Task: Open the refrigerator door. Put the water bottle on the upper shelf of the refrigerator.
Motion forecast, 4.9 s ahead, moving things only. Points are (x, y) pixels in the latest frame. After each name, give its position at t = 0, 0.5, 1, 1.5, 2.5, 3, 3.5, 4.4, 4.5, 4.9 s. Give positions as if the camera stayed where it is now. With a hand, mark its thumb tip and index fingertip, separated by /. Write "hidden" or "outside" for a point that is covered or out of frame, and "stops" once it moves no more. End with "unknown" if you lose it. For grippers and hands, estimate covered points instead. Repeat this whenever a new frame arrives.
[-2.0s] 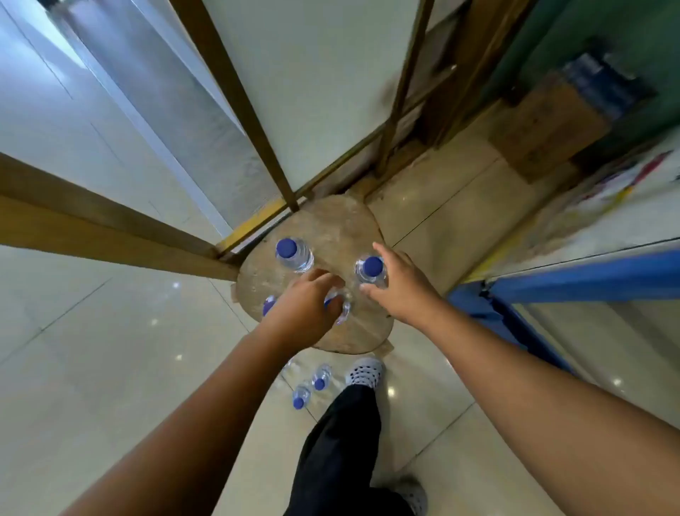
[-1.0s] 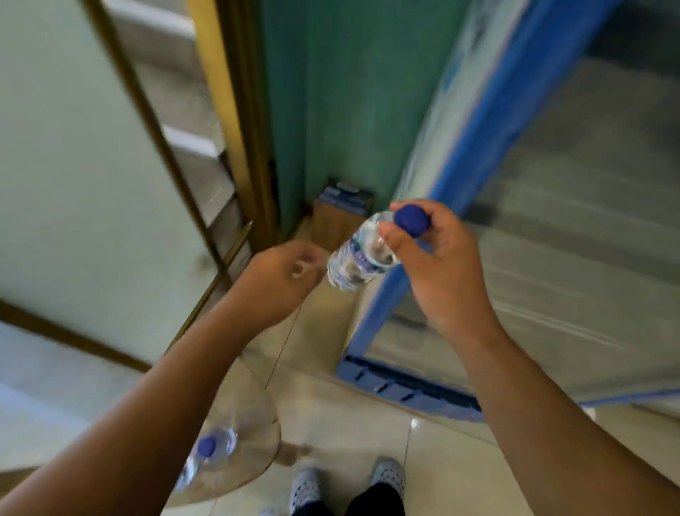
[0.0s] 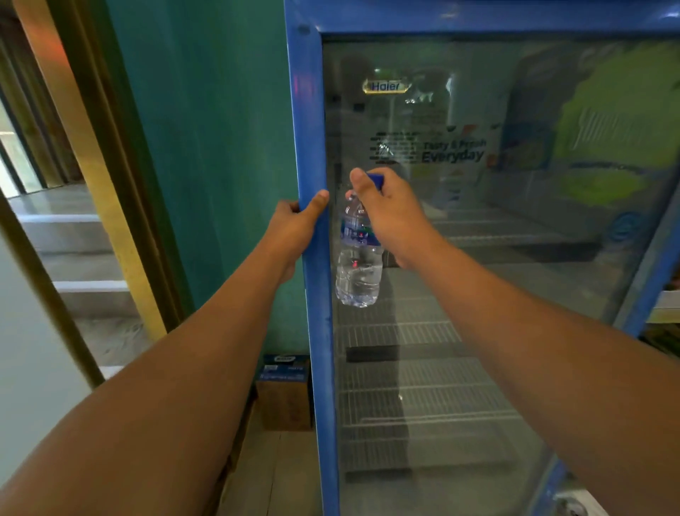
blue-framed glass refrigerator door: (478, 277) (487, 285) (600, 427) outside (630, 425) stops
clear water bottle with blue cap: (361, 245) (437, 304) hidden hidden outside (430, 198) (364, 192) (352, 196) stops
left hand: (325, 187)/(311, 204) (336, 214)/(311, 233) unknown
right hand: (352, 168)/(352, 186) (422, 198)/(409, 218) unknown

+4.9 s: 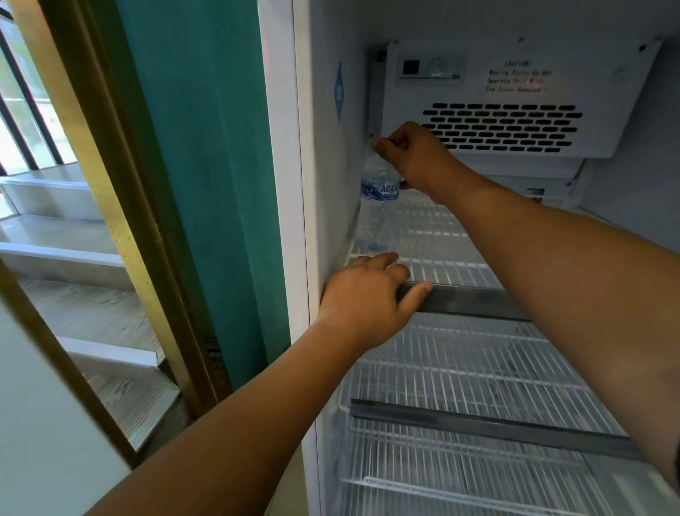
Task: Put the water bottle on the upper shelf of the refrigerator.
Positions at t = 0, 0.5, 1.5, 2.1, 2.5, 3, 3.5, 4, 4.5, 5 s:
clear water bottle with blue cap: hidden hidden hidden outside outside outside outside (380, 466) (484, 216) (432, 198)
clear water bottle with blue cap: hidden hidden hidden outside outside outside outside (486, 449) (544, 225) (484, 200)
left hand: (425, 281)/(406, 273) (424, 283)/(404, 280) (393, 487)/(379, 424) outside outside outside outside (430, 376)/(371, 366) (540, 122)/(478, 141) (467, 141)/(422, 148)
right hand: (372, 136)/(389, 149) (369, 142)/(385, 151) (433, 489)/(427, 445) outside outside outside outside (538, 353)/(521, 365) (554, 125)/(555, 134) (474, 133)/(481, 142)

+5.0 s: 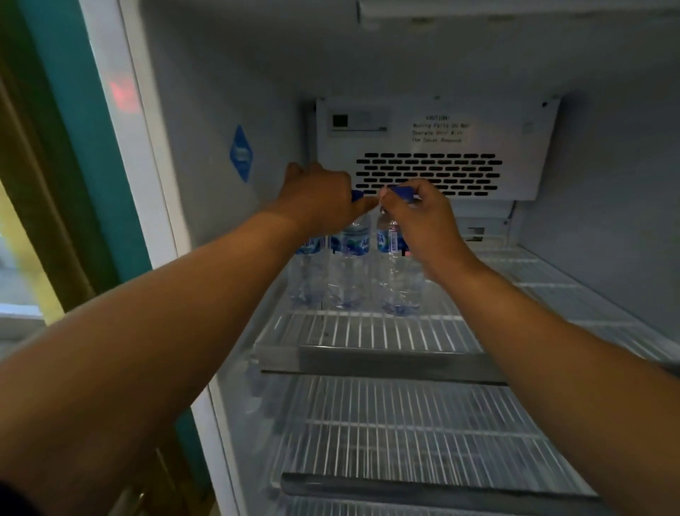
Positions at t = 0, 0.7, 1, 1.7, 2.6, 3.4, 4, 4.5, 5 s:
clear water bottle with blue cap: (348, 251) (348, 251) (350, 250) (347, 249) (349, 249) (356, 235) stops
left hand: (378, 195)/(338, 201) (372, 196)/(345, 197) (367, 194)/(351, 196) (359, 200)/(355, 195) (364, 203)/(354, 196) (340, 369)/(334, 337) unknown
right hand: (381, 189)/(390, 196) (377, 196)/(383, 203) (379, 196)/(384, 202) (388, 198)/(385, 195) (378, 198)/(380, 200) (373, 368)/(374, 329) outside outside outside

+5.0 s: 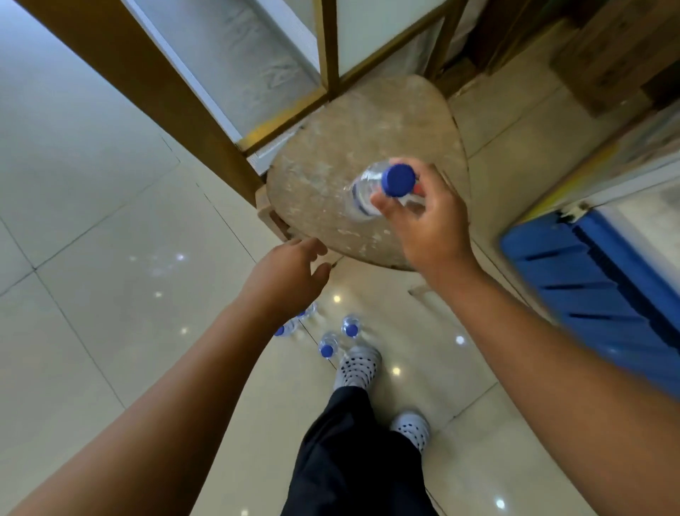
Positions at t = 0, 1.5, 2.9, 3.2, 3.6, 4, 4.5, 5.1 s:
clear water bottle with blue cap: (380, 187) (534, 378) hidden hidden hidden hidden hidden hidden
clear water bottle with blue cap: (351, 327) (448, 355) hidden hidden hidden hidden hidden hidden
left hand: (330, 261)/(325, 247) (465, 369)/(458, 329) unknown
right hand: (376, 192)/(390, 168) (540, 373)/(552, 348) unknown

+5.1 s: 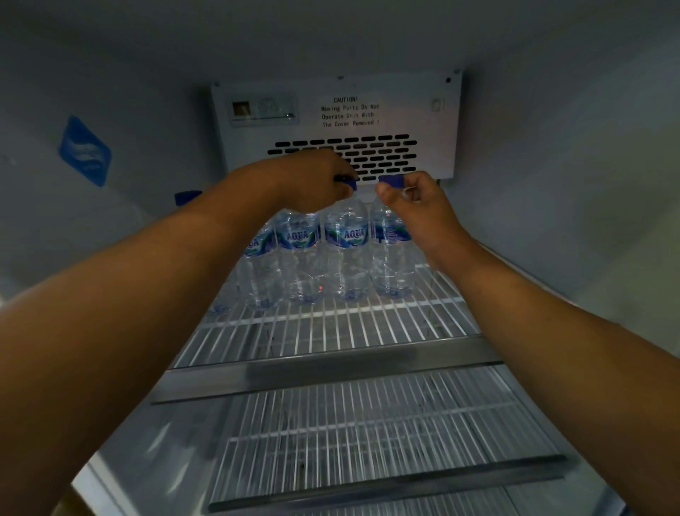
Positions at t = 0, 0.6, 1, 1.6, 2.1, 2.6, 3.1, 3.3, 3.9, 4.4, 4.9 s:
clear water bottle with blue cap: (393, 236) (395, 237) (389, 236) (391, 236) (425, 225) stops
left hand: (355, 188)/(354, 182) (361, 192)/(359, 173) (355, 191)/(357, 172) (349, 203)/(339, 169) (315, 377)/(303, 332) unknown
right hand: (379, 183)/(389, 184) (383, 182)/(383, 184) (388, 185)/(378, 181) (388, 182)/(375, 176) (378, 350)/(375, 312) unknown

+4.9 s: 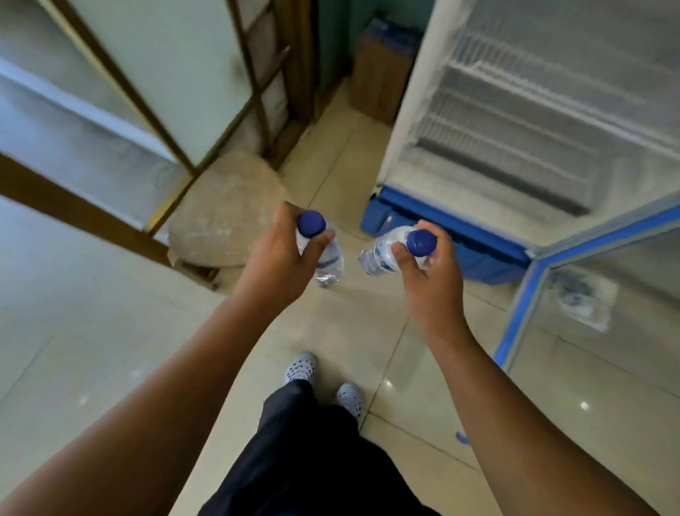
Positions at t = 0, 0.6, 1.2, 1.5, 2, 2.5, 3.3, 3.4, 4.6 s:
clear water bottle with blue cap: (321, 250) outside hidden hidden hidden outside outside outside outside
clear water bottle with blue cap: (393, 251) outside hidden hidden hidden outside outside outside outside
left hand: (328, 228)/(308, 219) outside unknown
right hand: (395, 244)/(414, 224) outside unknown

